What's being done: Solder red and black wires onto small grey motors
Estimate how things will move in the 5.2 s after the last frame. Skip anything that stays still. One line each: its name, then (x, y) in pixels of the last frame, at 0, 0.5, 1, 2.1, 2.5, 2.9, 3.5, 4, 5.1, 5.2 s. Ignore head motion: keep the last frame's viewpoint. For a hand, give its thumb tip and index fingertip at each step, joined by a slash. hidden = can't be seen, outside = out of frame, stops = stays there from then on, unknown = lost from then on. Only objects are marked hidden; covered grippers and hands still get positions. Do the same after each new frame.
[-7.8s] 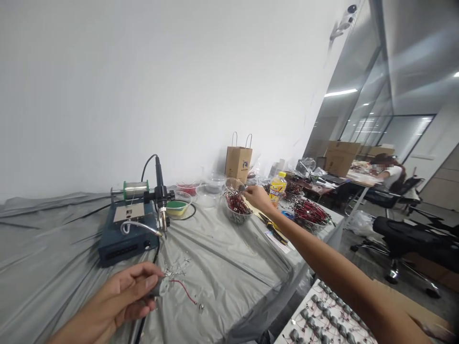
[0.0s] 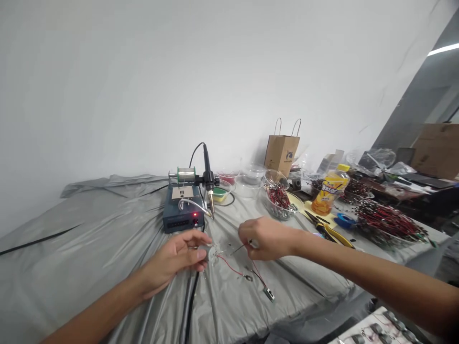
small grey motor: (209, 254) (186, 258) (196, 238) (205, 225) stops
red and black wire with metal contacts: (255, 266) (230, 206) (242, 207) (228, 220) stops
left hand: (208, 251)/(210, 245) (177, 252)/(191, 247) (200, 235)/(199, 229) (207, 226)/(201, 219) (206, 225)/(202, 219) (207, 226)/(202, 218) (206, 226)/(201, 218) (205, 227)/(201, 218) stops
right hand: (252, 251)/(248, 250) (234, 195)/(235, 196) (242, 192)/(244, 194) (228, 222)/(225, 223) stops

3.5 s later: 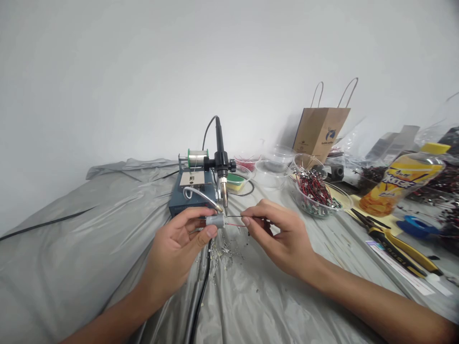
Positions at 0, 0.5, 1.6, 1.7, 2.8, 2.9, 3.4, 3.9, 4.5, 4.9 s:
small grey motor: (214, 222) (215, 222) (215, 224) (215, 224) (214, 224) (215, 224) (214, 225) (214, 225) (215, 230) (224, 274)
red and black wire with metal contacts: (245, 217) (245, 217) (244, 220) (244, 220) (244, 221) (244, 221) (243, 222) (243, 222) (245, 223) (309, 304)
left hand: (216, 224)/(211, 212) (215, 225)/(211, 212) (213, 226)/(211, 213) (213, 226)/(210, 213) (214, 228)/(211, 215) (213, 228)/(212, 215) (213, 228)/(212, 215) (214, 228)/(213, 216) (214, 233)/(213, 220) (215, 291)/(215, 243)
right hand: (246, 218)/(242, 222) (246, 218)/(243, 222) (246, 223)/(241, 224) (245, 223)/(240, 224) (247, 222)/(241, 225) (246, 223)/(241, 225) (247, 225)/(240, 227) (248, 224)/(241, 226) (247, 225)/(242, 228) outside/(306, 295)

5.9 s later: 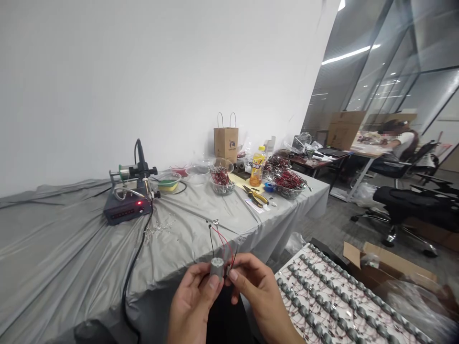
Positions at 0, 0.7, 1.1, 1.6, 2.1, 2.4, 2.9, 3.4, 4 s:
small grey motor: (217, 269) (244, 275) (268, 279) (288, 287) (316, 300) (317, 300) (311, 301) (305, 305) (329, 335)
red and black wire with metal contacts: (217, 233) (242, 239) (263, 245) (284, 255) (311, 267) (311, 268) (303, 270) (303, 276) hidden
left hand: (218, 275)/(211, 266) (243, 277)/(238, 270) (266, 281)/(260, 275) (287, 292)/(275, 283) (315, 302)/(298, 292) (319, 302)/(303, 295) (313, 305)/(296, 298) (305, 310)/(290, 298) (326, 326)/(320, 330)
right hand: (230, 272)/(227, 265) (255, 283)/(257, 272) (281, 285)/(279, 276) (297, 302)/(296, 296) (335, 309)/(332, 305) (334, 306)/(328, 304) (326, 301)/(323, 303) (322, 308)/(315, 309) outside/(332, 335)

